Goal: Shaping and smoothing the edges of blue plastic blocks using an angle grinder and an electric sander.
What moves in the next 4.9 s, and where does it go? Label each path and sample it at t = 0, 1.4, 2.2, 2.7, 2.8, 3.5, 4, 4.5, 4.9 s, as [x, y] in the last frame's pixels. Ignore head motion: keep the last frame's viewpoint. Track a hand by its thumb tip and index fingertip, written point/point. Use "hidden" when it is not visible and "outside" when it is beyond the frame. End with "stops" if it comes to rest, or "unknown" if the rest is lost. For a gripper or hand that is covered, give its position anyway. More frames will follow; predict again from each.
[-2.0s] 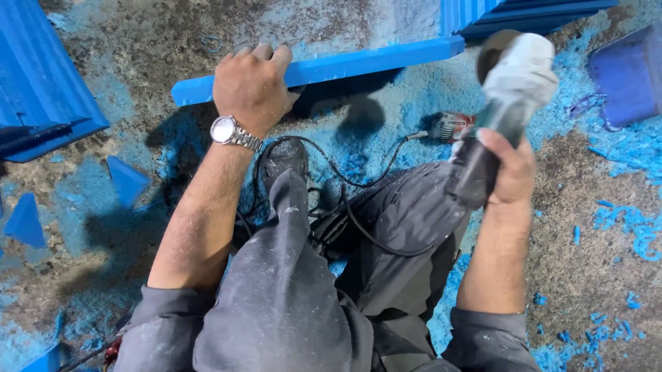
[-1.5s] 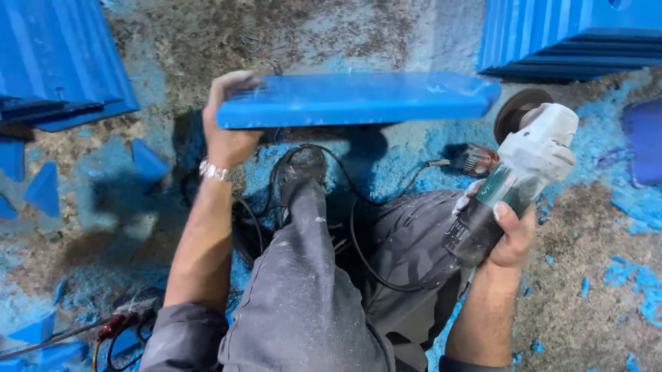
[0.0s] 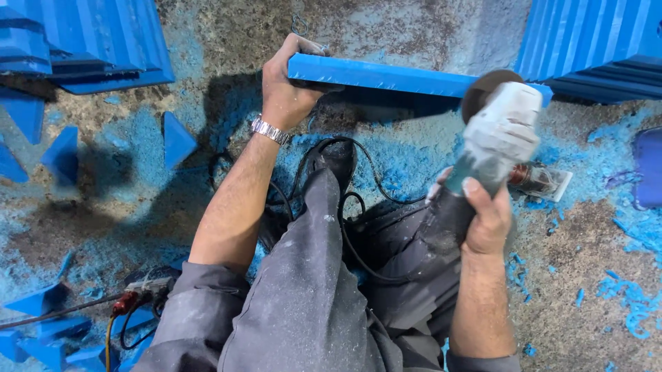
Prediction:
blue plastic slab: [414, 82] [416, 77] [417, 79] [419, 78] [421, 79] [420, 82] [419, 91] [398, 94] [411, 77]
angle grinder: [483, 160] [411, 147] [345, 134] [342, 136] [346, 135] [349, 156] [556, 188] [509, 194] [513, 213]
left hand: [334, 79]/[316, 56] [332, 80]/[313, 54] [328, 72]/[313, 52] [332, 73]/[314, 48] [330, 74]/[315, 46] [329, 76]/[317, 57] [328, 84]/[321, 65] [318, 84]/[306, 63] [372, 71]/[367, 37]
right hand: [472, 183]/[465, 156] [398, 177]/[404, 149] [338, 169]/[352, 132] [334, 168]/[342, 138] [335, 168]/[344, 138] [348, 180]/[345, 155] [560, 199]/[526, 180] [510, 209]/[493, 188] [501, 228]/[483, 203]

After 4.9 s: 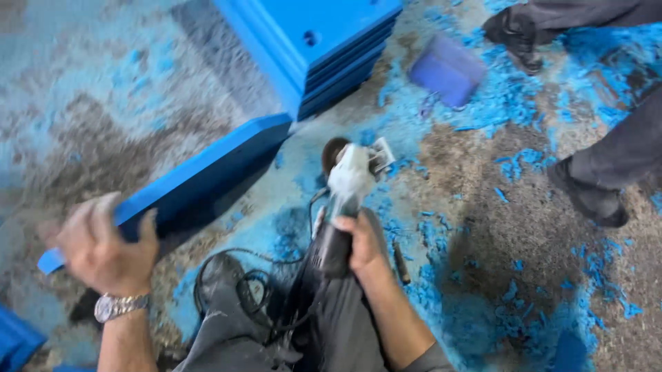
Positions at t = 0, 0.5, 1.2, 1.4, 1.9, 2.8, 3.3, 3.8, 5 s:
blue plastic slab: [186, 191] [191, 198] [219, 94] [212, 127] [211, 147] [206, 158] [203, 160] [208, 159] [191, 162]
angle grinder: [343, 202] [358, 192] [367, 194] [372, 188] [363, 189] [341, 198] [326, 204] [335, 203] [274, 229]
left hand: [154, 212]/[116, 205] [266, 151]/[259, 128] [150, 145]/[117, 122] [144, 174]/[108, 159] [171, 187]/[150, 168] [187, 186]/[159, 172] [189, 185]/[158, 173] [190, 183]/[157, 173] [182, 185]/[150, 172]
right hand: [340, 220]/[325, 212] [359, 199]/[342, 189] [377, 199]/[357, 184] [382, 208]/[360, 188] [355, 220]/[352, 181] [325, 233]/[325, 189] [308, 241]/[314, 198] [314, 241]/[315, 206] [259, 282]/[262, 247]

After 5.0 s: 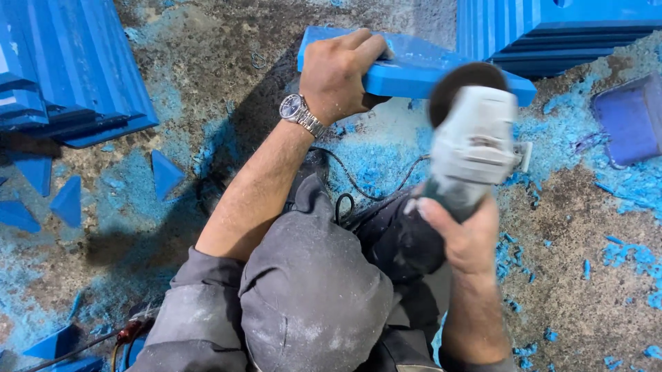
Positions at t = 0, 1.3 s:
angle grinder: [460, 170] [431, 190]
right hand: [417, 207]/[429, 180] [426, 226]/[424, 180]

